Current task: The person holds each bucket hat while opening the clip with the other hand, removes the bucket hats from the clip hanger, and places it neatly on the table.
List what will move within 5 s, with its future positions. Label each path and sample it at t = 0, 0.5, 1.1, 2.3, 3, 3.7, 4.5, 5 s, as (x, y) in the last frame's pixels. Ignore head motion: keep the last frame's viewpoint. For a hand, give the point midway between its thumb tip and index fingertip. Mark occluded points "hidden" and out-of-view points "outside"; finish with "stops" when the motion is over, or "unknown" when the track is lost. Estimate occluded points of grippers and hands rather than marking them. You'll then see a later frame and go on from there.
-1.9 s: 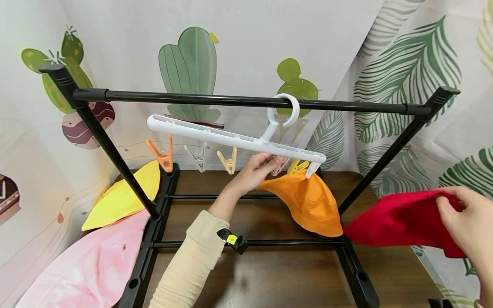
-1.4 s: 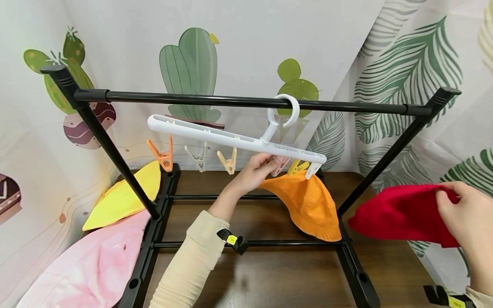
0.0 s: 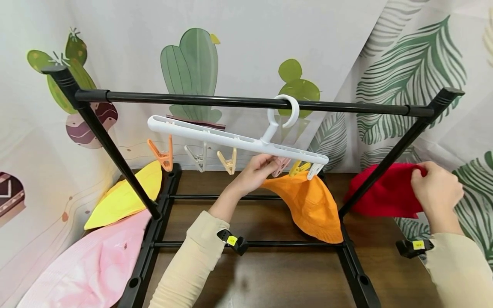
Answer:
red bucket hat: (391, 192) (382, 188) (377, 199) (359, 202) (360, 201) (359, 199) (360, 199) (363, 202)
right hand: (425, 169) (417, 171) (403, 185) (379, 222) (373, 223) (371, 219) (365, 220) (368, 215)

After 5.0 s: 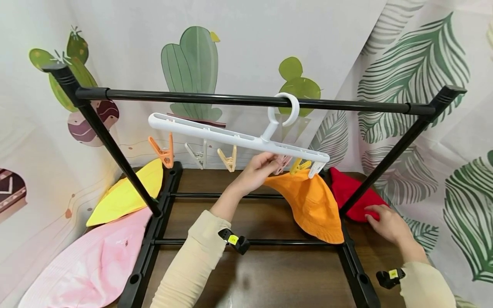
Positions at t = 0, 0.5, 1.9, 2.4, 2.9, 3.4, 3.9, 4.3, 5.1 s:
orange bucket hat: (313, 204) (313, 204) (313, 204) (313, 204) (313, 204) (312, 206) (312, 208) (312, 212) (306, 218)
left hand: (284, 163) (284, 163) (280, 168) (280, 178) (284, 186) (292, 188) (304, 189) (314, 184) (318, 179)
right hand: (369, 214) (367, 211) (340, 208) (335, 208) (334, 211) (332, 217) (329, 222) (324, 226) (313, 229)

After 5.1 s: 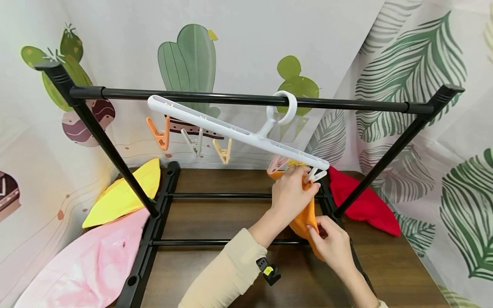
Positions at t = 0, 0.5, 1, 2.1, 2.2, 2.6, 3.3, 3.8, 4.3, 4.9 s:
orange bucket hat: (305, 217) (304, 223) (303, 223) (304, 223) (304, 223) (309, 219) (320, 223) (329, 221) (332, 221) (348, 218)
left hand: (317, 178) (321, 177) (321, 176) (317, 178) (317, 178) (316, 177) (315, 176) (318, 177) (321, 175) (331, 172)
right hand: (312, 228) (307, 229) (306, 231) (309, 231) (309, 231) (321, 230) (347, 226) (354, 222) (360, 221) (384, 214)

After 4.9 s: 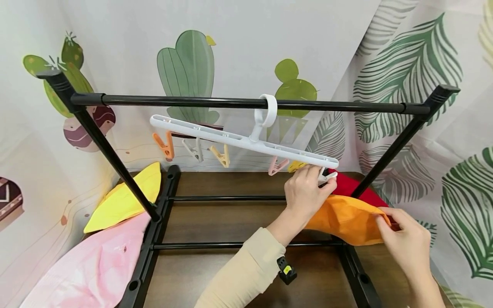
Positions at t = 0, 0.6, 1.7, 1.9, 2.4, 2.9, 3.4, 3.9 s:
orange bucket hat: (347, 219) (372, 218) (409, 238) (410, 240) (414, 245) (409, 247) (406, 253) hidden
white clip hanger: (247, 143) (255, 145) (258, 145) (259, 144) (258, 144) (257, 144) (257, 144) hidden
left hand: (329, 173) (338, 172) stops
right hand: (383, 215) (421, 215) (473, 240) (472, 244) (470, 250) (458, 249) (455, 253) unknown

